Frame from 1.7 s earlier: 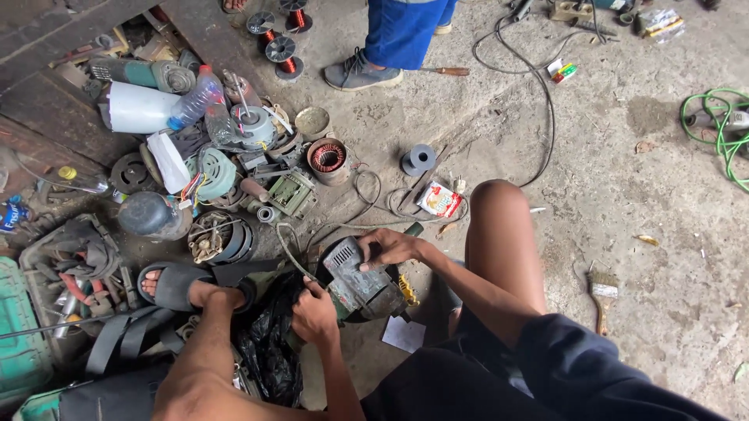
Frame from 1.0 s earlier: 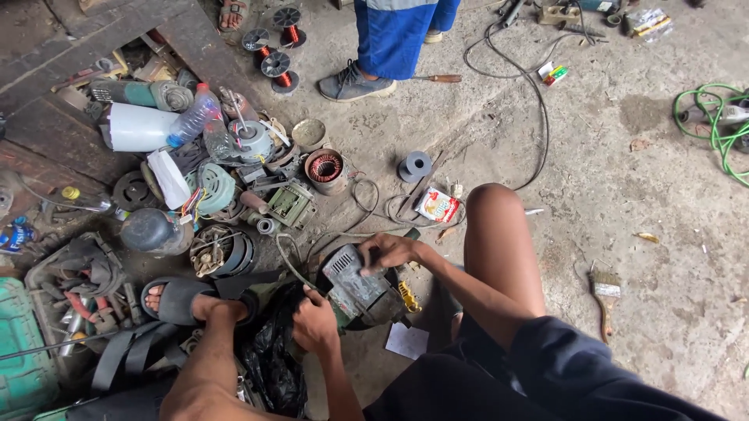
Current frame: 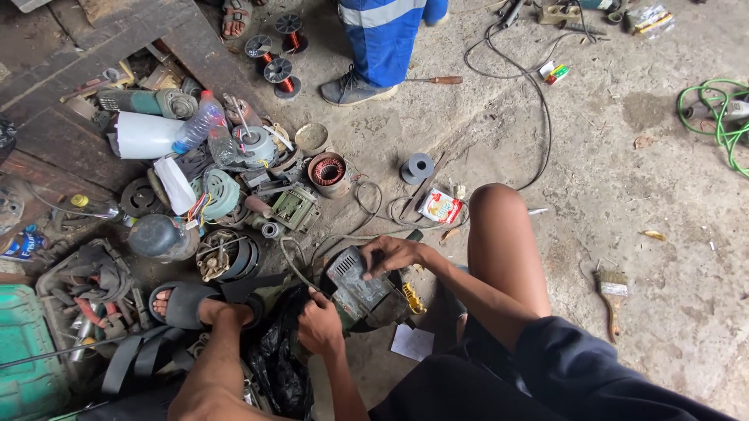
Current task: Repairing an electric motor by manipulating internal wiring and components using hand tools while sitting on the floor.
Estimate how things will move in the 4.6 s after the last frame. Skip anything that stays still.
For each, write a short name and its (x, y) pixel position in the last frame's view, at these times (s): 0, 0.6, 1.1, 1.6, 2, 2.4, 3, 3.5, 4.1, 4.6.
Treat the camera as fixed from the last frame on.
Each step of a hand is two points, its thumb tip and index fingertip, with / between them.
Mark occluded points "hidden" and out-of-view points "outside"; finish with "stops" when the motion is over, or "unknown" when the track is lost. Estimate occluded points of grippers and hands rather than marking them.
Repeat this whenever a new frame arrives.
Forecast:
grey and green electric drill: (360, 288) (361, 285) (353, 286) (339, 282) (339, 282) (344, 282) (346, 287) (346, 287) (350, 285) (360, 285)
small dark abrasive pad: (376, 257) (372, 251) (370, 260) (368, 269) (378, 273) (376, 216) hidden hidden (375, 263) (364, 245)
left hand: (246, 315)/(230, 306) (246, 309)/(231, 301) (283, 292)/(286, 304) (289, 289)/(306, 307) (289, 290)/(306, 306) (289, 289)/(299, 307) (301, 286)/(309, 309) (305, 286)/(314, 307) (308, 285)/(309, 307) (233, 299)/(226, 309)
right hand: (365, 278)/(371, 271) (361, 276)/(368, 268) (364, 279)/(368, 266) (352, 282)/(361, 271) (364, 282)/(372, 274) (360, 231)/(371, 226) (380, 305)/(354, 278) (404, 302)/(363, 276) (383, 274)/(371, 256) (361, 265)/(356, 249)

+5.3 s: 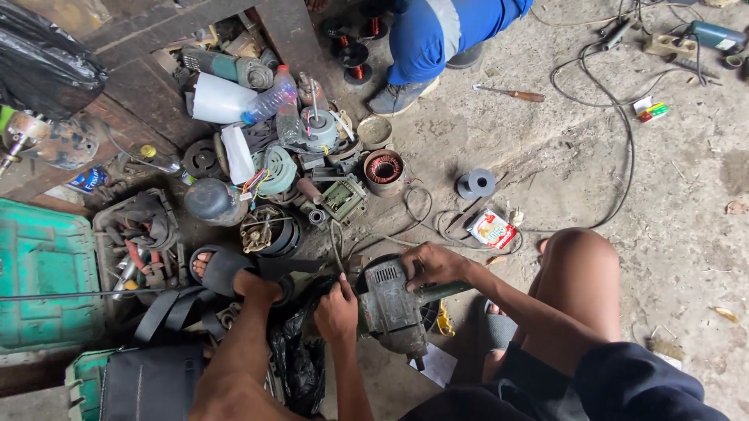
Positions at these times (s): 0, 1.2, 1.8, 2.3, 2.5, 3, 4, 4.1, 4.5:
left hand: (317, 281)/(318, 295) (282, 296)/(268, 284) (275, 298)/(262, 288) (277, 294)/(263, 286) (278, 298)/(262, 289) (279, 293)/(263, 283) (345, 280)/(351, 300) (344, 280)/(350, 299) (317, 274)/(312, 293)
right hand: (406, 285)/(412, 280) (417, 288)/(421, 272) (415, 296)/(422, 279) (417, 296)/(422, 281) (416, 286)/(421, 272) (417, 291)/(422, 276) (412, 295)/(418, 282) stops

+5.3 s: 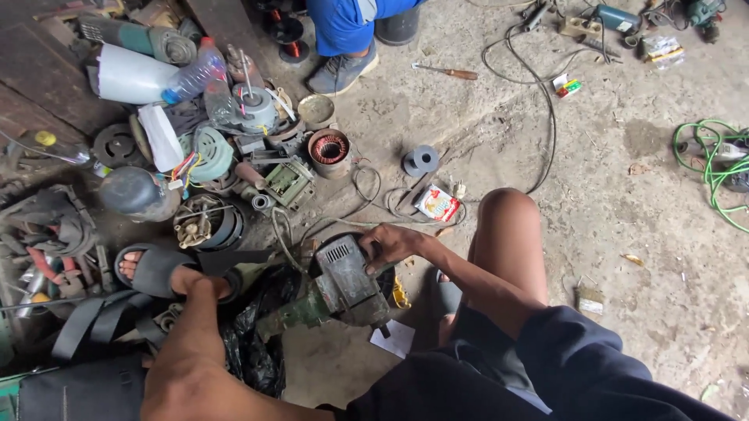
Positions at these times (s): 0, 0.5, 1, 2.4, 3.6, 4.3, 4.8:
grey and green electric drill: (349, 281) (350, 281) (355, 286) (352, 281) (361, 253) (357, 280) (359, 285)
left hand: (219, 292)/(207, 284) (222, 281)/(205, 284) (193, 267)/(164, 253) (230, 295)/(208, 284) (214, 304)/(189, 301) (210, 278)/(216, 271) (317, 268)/(315, 266)
right hand: (369, 275)/(373, 260) (370, 276)/(377, 262) (374, 271)/(380, 258) (364, 272)/(371, 259) (376, 231)/(381, 220) (379, 276)/(386, 262) (369, 254)/(375, 248)

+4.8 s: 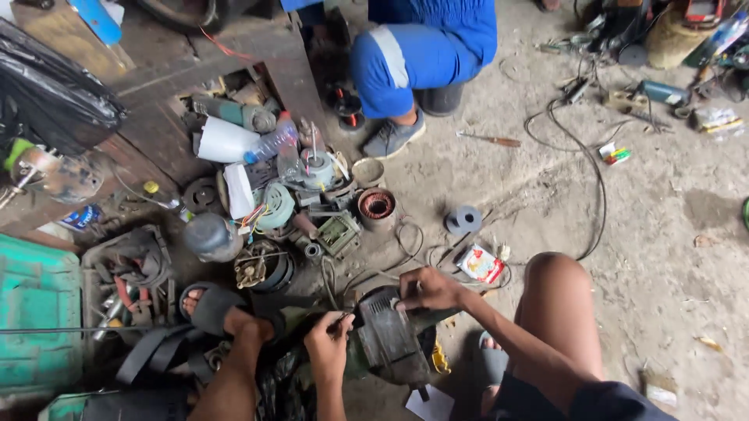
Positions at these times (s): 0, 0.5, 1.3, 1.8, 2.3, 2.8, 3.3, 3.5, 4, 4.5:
grey and green electric drill: (389, 334) (389, 332) (380, 333) (374, 326) (373, 324) (373, 336) (377, 341) (376, 336) (378, 340) (381, 333)
small dark abrasive pad: hidden (402, 296) (413, 300) (397, 291) (393, 292) (392, 297) (396, 295) (397, 298) (398, 295) (421, 281)
left hand: (349, 314)/(348, 312) (353, 315)/(349, 312) (318, 338)/(306, 334) (315, 335)/(299, 332) (310, 334)/(297, 329) (309, 335)/(295, 331) (311, 336)/(302, 333) (310, 335)/(303, 333) (311, 334)/(305, 335) (315, 327)/(312, 324)
right hand: (399, 304)/(406, 298) (391, 312)/(390, 305) (399, 310)/(398, 299) (385, 306)/(389, 296) (380, 312)/(388, 302) (382, 317)/(389, 303) (386, 316)/(393, 301) (386, 320)/(392, 305) (391, 305)/(399, 298) (410, 290)/(416, 283)

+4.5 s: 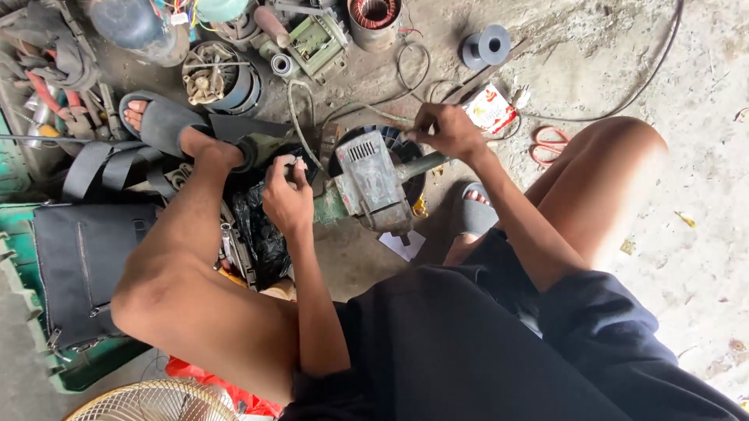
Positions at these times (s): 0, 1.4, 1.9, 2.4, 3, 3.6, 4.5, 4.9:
small dark abrasive pad: (426, 129) (386, 150) (396, 174) (391, 148) (396, 181) (385, 163) hidden hidden
left hand: (298, 166)/(294, 163) (360, 171)/(325, 194) (356, 167)/(331, 192) (349, 165)/(331, 193) (332, 156)/(328, 189) (331, 161)/(330, 195) (328, 164)/(327, 196) (322, 170)/(324, 200)
right hand: (411, 138)/(419, 131) (372, 158)/(382, 154) (382, 177)/(392, 174) (379, 164)/(391, 162) (382, 185)/(396, 183) (374, 172)/(384, 169) (379, 179)/(389, 179) (370, 177)/(383, 177)

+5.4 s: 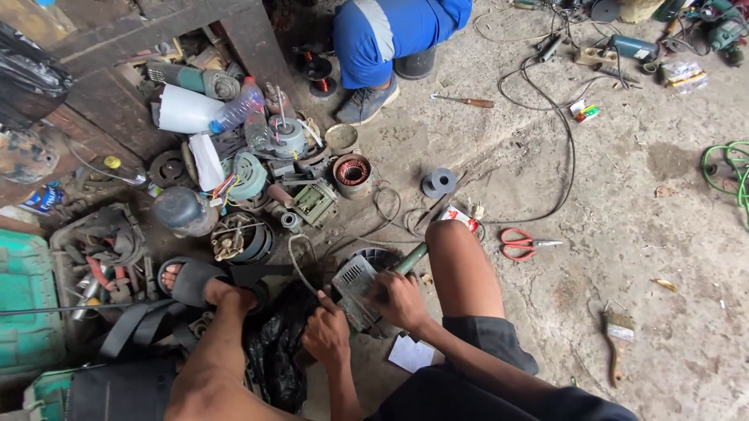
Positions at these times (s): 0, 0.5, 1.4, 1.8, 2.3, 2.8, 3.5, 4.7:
small dark abrasive pad: (378, 294) (389, 300) hidden hidden (379, 279) (390, 291) (367, 274) hidden
right hand: (371, 303)/(379, 296) (379, 307)/(388, 302) (377, 303)/(386, 299) (372, 297)/(381, 294) (371, 290)/(377, 285) (381, 295)/(388, 289) (358, 284)/(367, 278) (353, 284)/(366, 279)

